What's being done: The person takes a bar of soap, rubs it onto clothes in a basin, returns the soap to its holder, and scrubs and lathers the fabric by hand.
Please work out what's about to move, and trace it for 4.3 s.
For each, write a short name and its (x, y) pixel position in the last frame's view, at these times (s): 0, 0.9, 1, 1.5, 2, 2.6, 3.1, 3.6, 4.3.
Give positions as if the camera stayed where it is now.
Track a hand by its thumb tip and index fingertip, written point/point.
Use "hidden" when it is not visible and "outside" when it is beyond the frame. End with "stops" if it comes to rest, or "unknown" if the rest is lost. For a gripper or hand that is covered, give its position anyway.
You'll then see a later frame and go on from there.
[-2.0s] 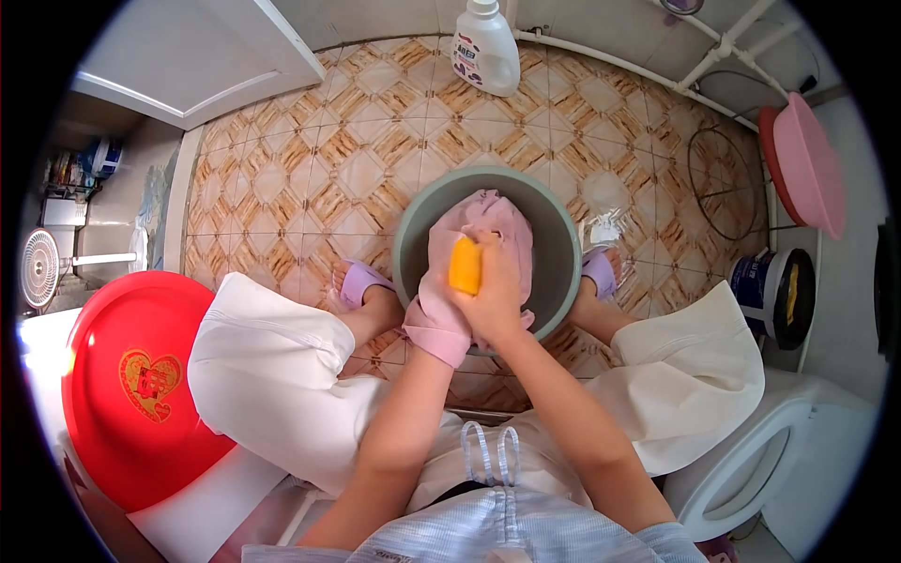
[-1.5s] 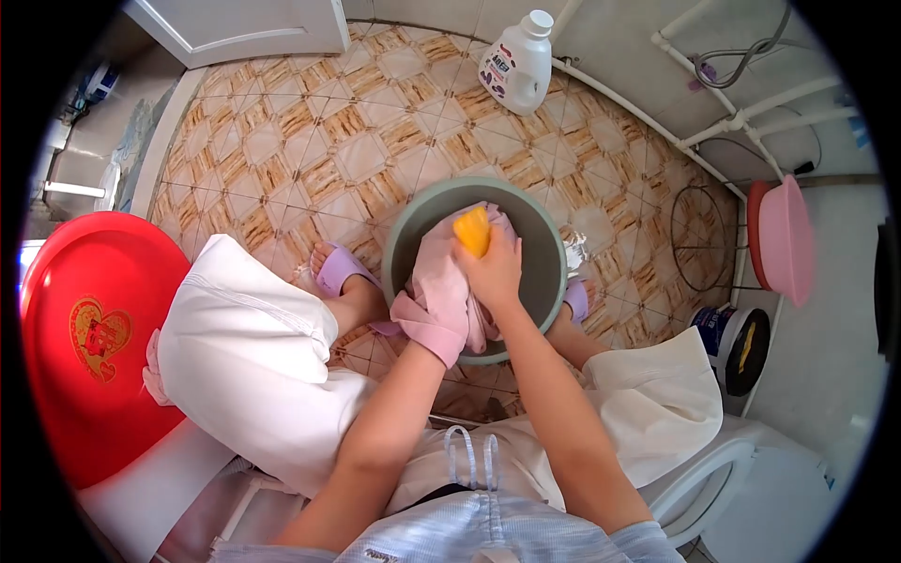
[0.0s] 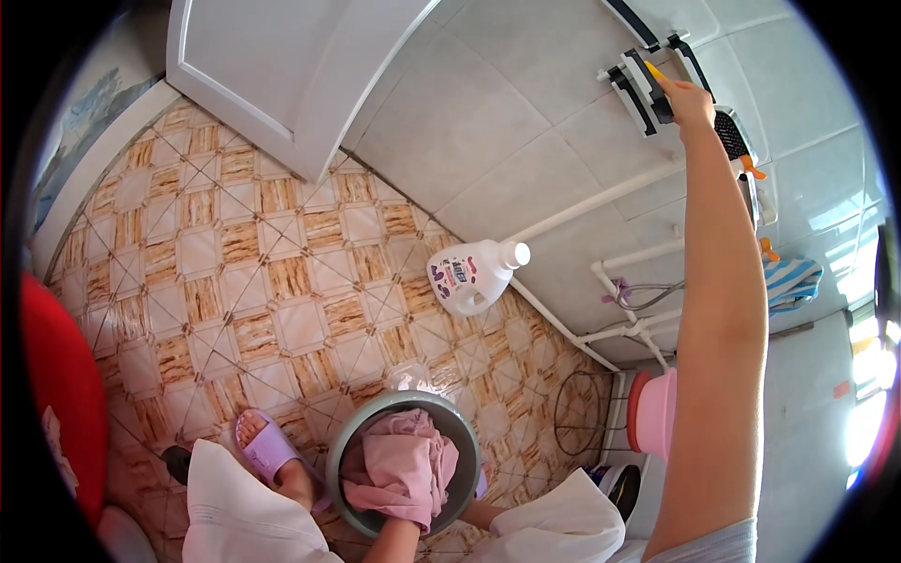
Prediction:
pink garment: (400, 469) (403, 475) (403, 473) (437, 499) (444, 489) (431, 486) (446, 498) (449, 497) (440, 491)
left hand: (420, 445)/(433, 438) (420, 457)/(430, 440) (425, 462)/(435, 445) (451, 473)/(459, 463) (438, 536)/(430, 504) (426, 504)/(429, 494) (438, 495)/(440, 482) (426, 492)/(430, 505) (428, 491)/(433, 499)
right hand: (655, 81)/(665, 87) (419, 489)/(429, 456) (410, 504)/(412, 475) (450, 514)/(458, 487) (510, 471)/(491, 466) (446, 496)/(450, 491) (470, 499)/(468, 485) (441, 514)/(439, 516) (420, 505)/(427, 517)

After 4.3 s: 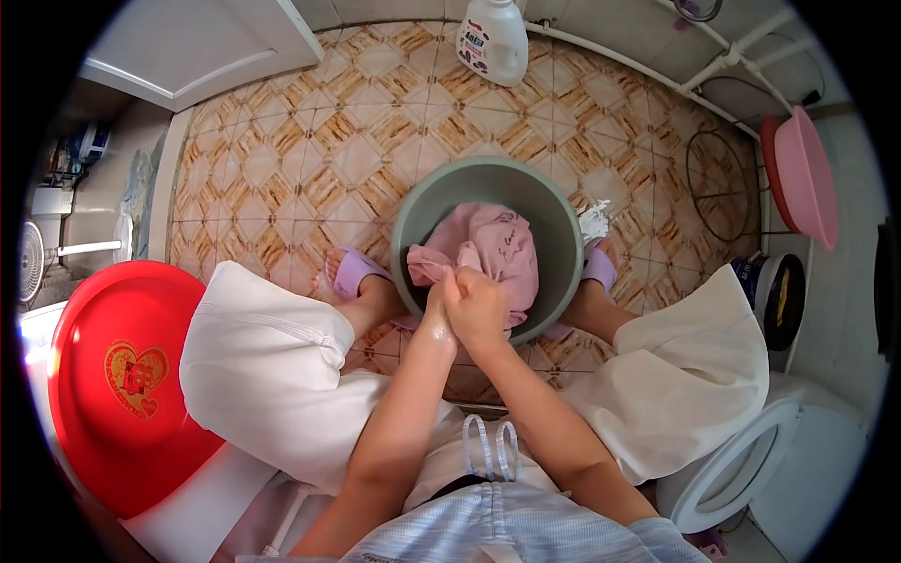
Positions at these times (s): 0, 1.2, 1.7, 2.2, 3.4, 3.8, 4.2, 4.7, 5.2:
pink garment: (484, 253) (496, 252) (480, 262) (493, 260) (498, 261) (495, 259) (487, 256) (489, 271) (470, 259)
left hand: (475, 259)/(481, 268) (479, 258)/(493, 262) (418, 224)/(420, 218) (464, 272)/(478, 280) (466, 289)/(485, 294) (476, 272)/(493, 272) (484, 269)/(497, 262) (463, 240)/(466, 237) (429, 237)/(438, 216)
right hand: (452, 273)/(468, 290) (485, 264)/(491, 285) (515, 285)/(518, 288) (466, 273)/(475, 286) (468, 285)/(471, 295) (466, 284)/(473, 297) (488, 258)/(494, 275) (519, 257)/(527, 268) (489, 271)/(496, 255)

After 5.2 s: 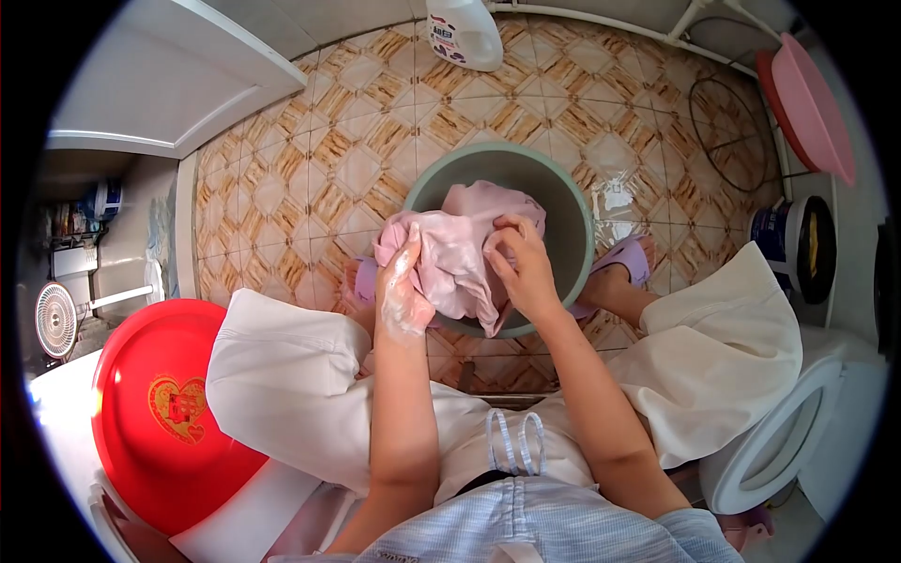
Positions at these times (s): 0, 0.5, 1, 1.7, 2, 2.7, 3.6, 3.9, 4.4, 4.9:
pink garment: (462, 251) (490, 246) (493, 245) (485, 259) (486, 253) (491, 252) (493, 252) (492, 250) (495, 255) (491, 259)
left hand: (412, 236)/(419, 214) (450, 237)/(460, 242) (478, 257)/(494, 258) (483, 263)/(502, 249) (481, 259)/(495, 253) (479, 263)/(494, 257) (483, 265)/(493, 266) (482, 266)/(493, 266) (470, 274)/(478, 282) (482, 260)/(502, 256)
right hand: (487, 259)/(492, 242) (441, 284)/(451, 289) (457, 265)/(472, 280) (483, 242)/(491, 265) (475, 252)/(484, 271) (496, 235)/(503, 263) (473, 256)/(484, 276) (484, 247)/(495, 269) (457, 271)/(472, 290) (498, 238)/(507, 263)

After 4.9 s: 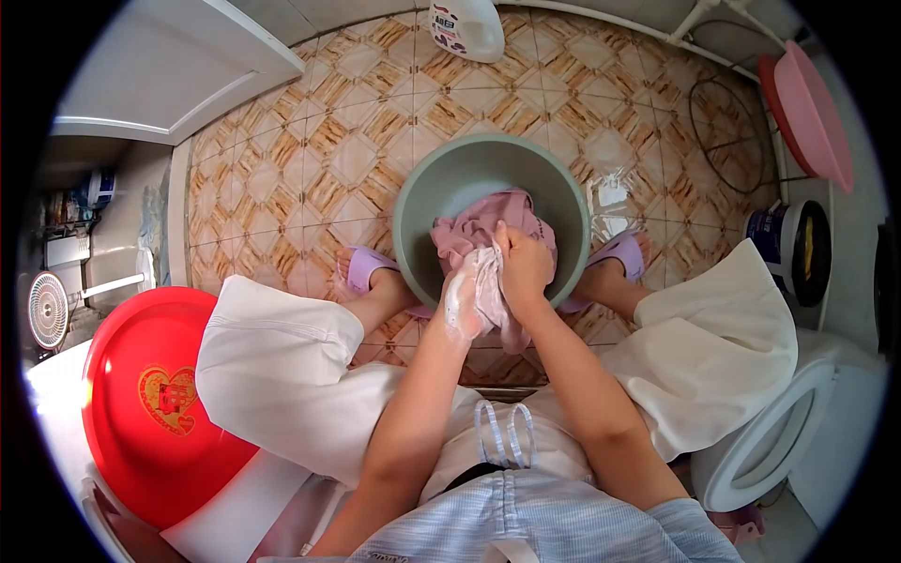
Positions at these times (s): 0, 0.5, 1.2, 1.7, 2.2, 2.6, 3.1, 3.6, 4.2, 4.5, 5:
pink garment: (487, 249) (477, 259) (490, 242) (492, 251) (476, 252) (485, 239) (494, 239) (491, 228) (493, 254) (502, 250) (485, 244)
left hand: (479, 251)/(498, 247) (434, 221)/(435, 222) (456, 271)/(463, 273) (474, 248)/(491, 243) (413, 221)/(414, 221) (485, 253)/(501, 254) (463, 251)/(480, 252) (469, 246)/(488, 258) (449, 227)/(468, 228) (435, 232)/(436, 231) (403, 223)/(423, 208)
right hand: (495, 229)/(504, 254) (505, 226)/(505, 245) (438, 277)/(454, 292) (512, 219)/(521, 239) (479, 248)/(494, 255) (496, 230)/(507, 252) (439, 277)/(455, 294) (471, 239)/(478, 267) (541, 202)/(545, 232) (565, 193)/(571, 224) (533, 208)/(534, 214)

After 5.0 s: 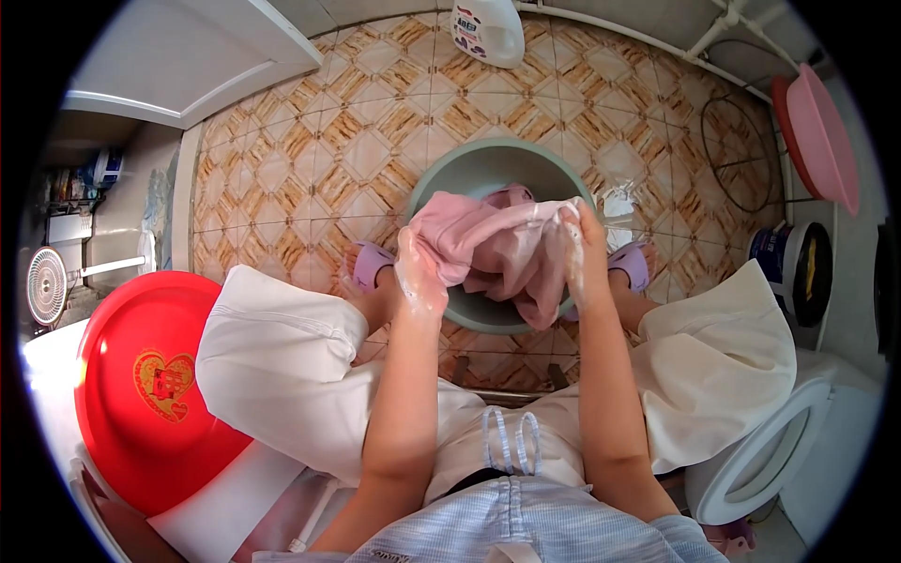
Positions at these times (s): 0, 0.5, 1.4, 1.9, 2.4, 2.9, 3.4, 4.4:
left hand: (419, 220)/(439, 207) (483, 258)/(494, 255) (488, 250)/(504, 245) (474, 263)/(490, 261) (495, 260)/(508, 253) (490, 252)/(503, 247) (481, 238)/(493, 235) (483, 262)/(495, 254)
right hand: (550, 214)/(550, 220) (445, 291)/(462, 289) (485, 245)/(496, 252) (465, 272)/(478, 275) (492, 249)/(500, 252) (464, 270)/(472, 273) (527, 213)/(528, 223) (474, 260)/(490, 261)

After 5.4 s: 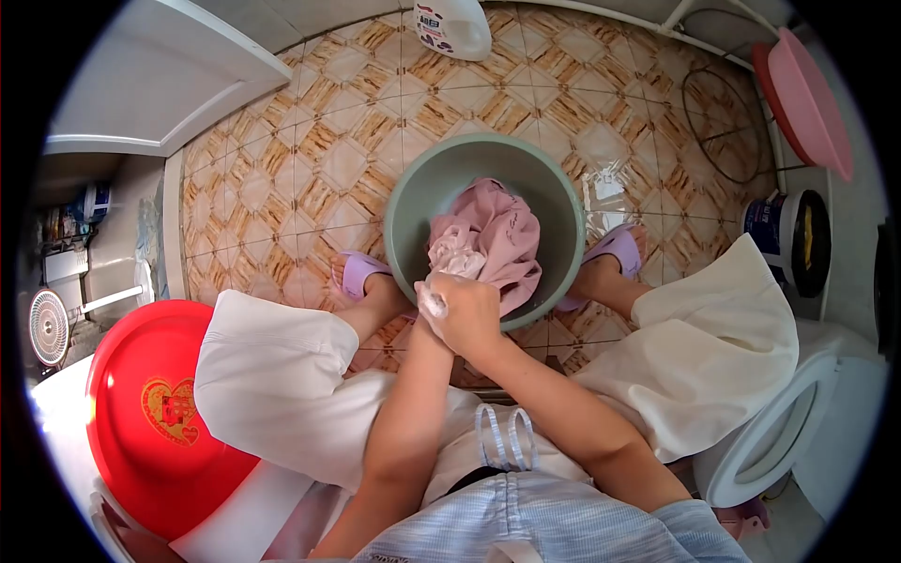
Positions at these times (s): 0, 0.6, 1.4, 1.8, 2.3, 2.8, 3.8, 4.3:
pink garment: (486, 242) (481, 244) (470, 253) (463, 233) (481, 244) (456, 233) (441, 226) (478, 242)
left hand: (460, 256)/(481, 248) (469, 256)/(476, 240) (435, 236)/(462, 228) (405, 224)/(429, 208) (456, 253)/(472, 230) (378, 225)/(410, 201) (340, 240)/(373, 197) (454, 244)/(472, 233)
right hand: (433, 280)/(445, 280) (467, 243)/(477, 254) (495, 222)/(504, 223) (471, 252)/(477, 242) (433, 270)/(450, 274) (517, 236)/(520, 231) (492, 260)/(496, 254) (429, 293)/(445, 283)

